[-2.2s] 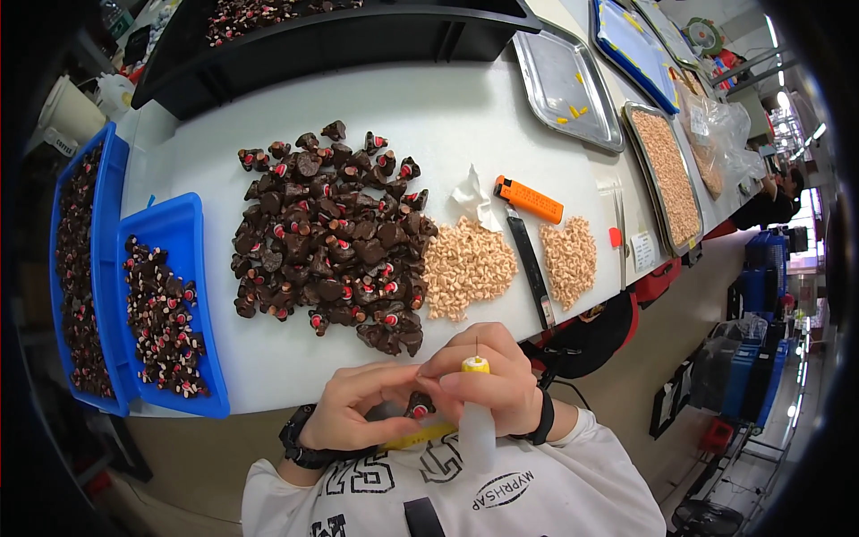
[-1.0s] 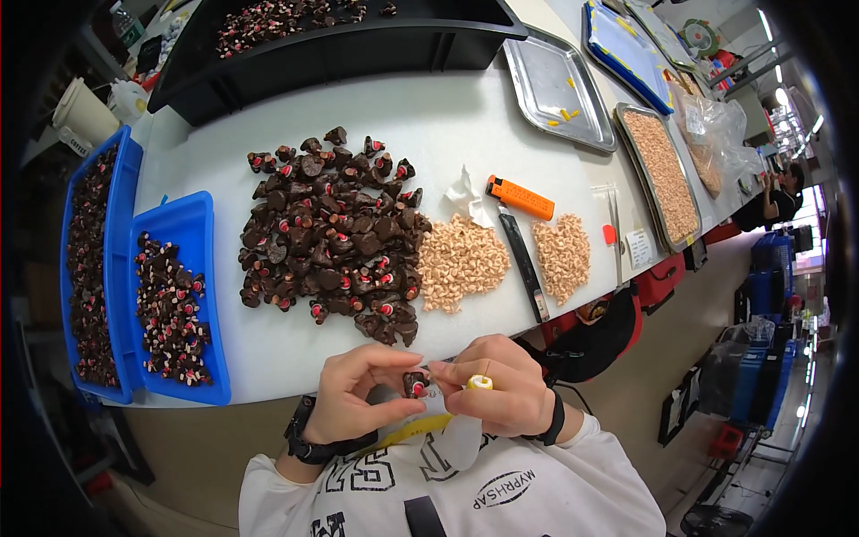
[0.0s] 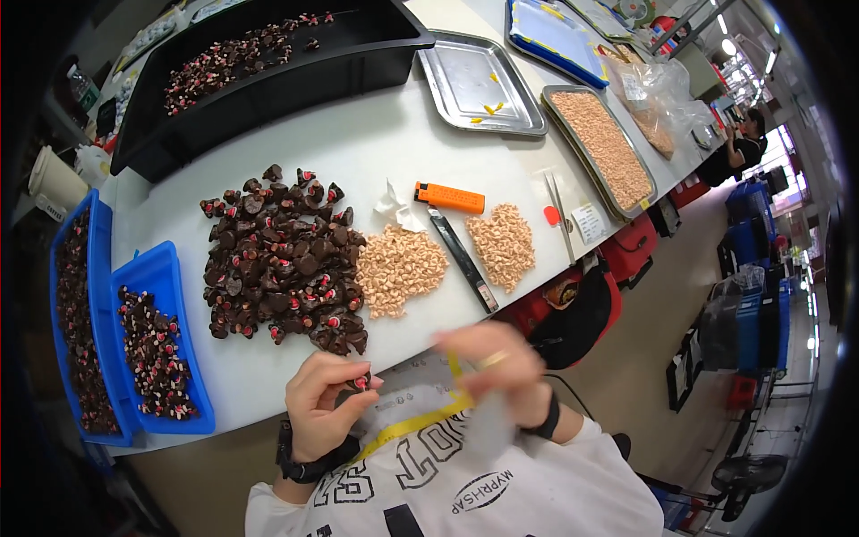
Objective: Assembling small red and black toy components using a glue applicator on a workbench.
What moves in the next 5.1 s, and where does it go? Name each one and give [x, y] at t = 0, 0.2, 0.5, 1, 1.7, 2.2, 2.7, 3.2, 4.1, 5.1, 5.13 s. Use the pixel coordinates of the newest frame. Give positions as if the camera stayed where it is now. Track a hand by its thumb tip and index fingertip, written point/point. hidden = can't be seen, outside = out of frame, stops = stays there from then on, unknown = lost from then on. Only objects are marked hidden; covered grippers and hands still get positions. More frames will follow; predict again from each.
glue bottle with yellow nozzle: [486, 413] [539, 344] [529, 333] [416, 411] [412, 408] [425, 415] [412, 419] [450, 471] [445, 441] [462, 420] [458, 421]
dark brown and red toy figurine: [360, 383] [361, 381] [360, 383] [381, 391] [384, 390] [371, 383] [367, 380] [360, 381] hidden hidden hidden
left hand: [375, 393]/[364, 358] [376, 395]/[369, 364] [375, 399]/[367, 359] [393, 412]/[378, 355] [395, 408]/[383, 370] [388, 408]/[343, 355] [387, 397]/[338, 353] [376, 395]/[364, 361] [256, 364]/[228, 322] [362, 398]/[351, 370] [362, 395]/[349, 366]
right hand: [458, 371]/[472, 372] [525, 299]/[555, 303] [520, 296]/[543, 292] [384, 374]/[390, 365] [384, 370]/[397, 373] [394, 379]/[400, 378] [384, 382]/[393, 382] [404, 459]/[415, 452] [405, 446]/[426, 429] [452, 466]/[404, 407] [446, 467]/[398, 407]

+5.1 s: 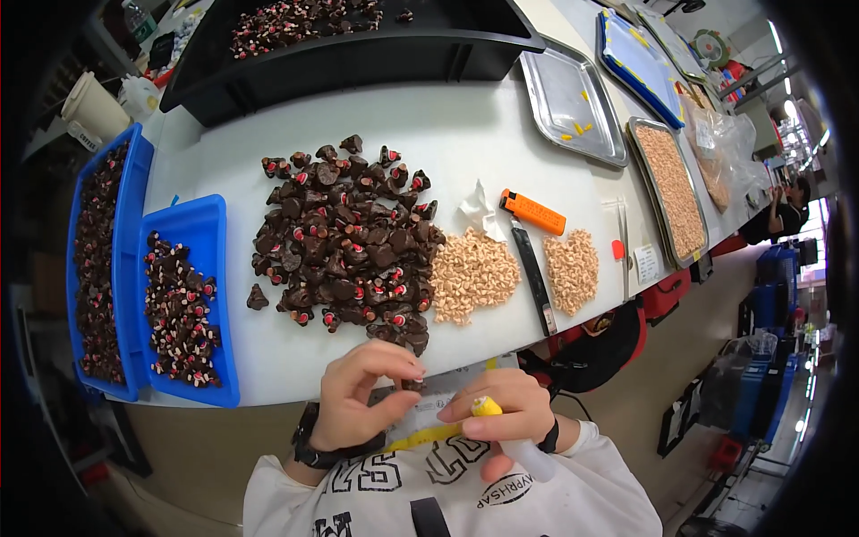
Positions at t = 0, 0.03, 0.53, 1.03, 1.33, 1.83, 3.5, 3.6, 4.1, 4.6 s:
glue bottle with yellow nozzle: [517, 443] [513, 443] [511, 401] [520, 385] [513, 405] [537, 380] [513, 394] [517, 390] [506, 410] [524, 376]
right hand: [496, 484]/[464, 423] [490, 485]/[459, 422] [528, 439]/[467, 389] [542, 401]/[499, 364] [486, 438]/[494, 382] [544, 409]/[517, 363] [553, 428]/[468, 409] [549, 407]/[466, 400] [515, 428]/[460, 411] [550, 395]/[483, 398]

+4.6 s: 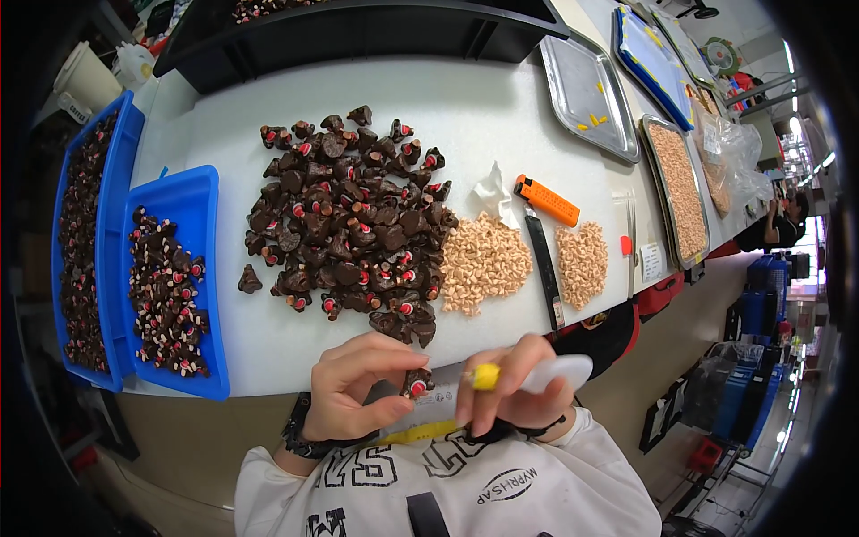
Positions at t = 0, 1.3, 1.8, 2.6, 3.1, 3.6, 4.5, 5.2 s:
glue bottle with yellow nozzle: [540, 375] [585, 344] [520, 402] [515, 395] [513, 396] [514, 398] [515, 396] [521, 410]
right hand: [566, 396]/[495, 397] [622, 355]/[565, 341] [548, 438]/[463, 412] [537, 423]/[468, 399] [532, 418]/[468, 401] [524, 421]/[466, 402] [523, 416]/[470, 402] [539, 437]/[470, 416]

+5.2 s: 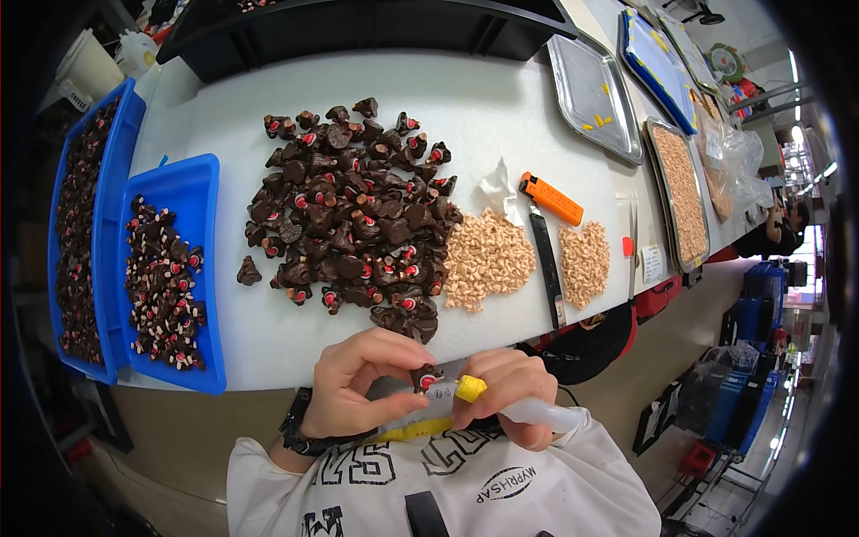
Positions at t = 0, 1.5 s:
right hand: [542, 436]/[471, 414] [526, 427]/[480, 405]

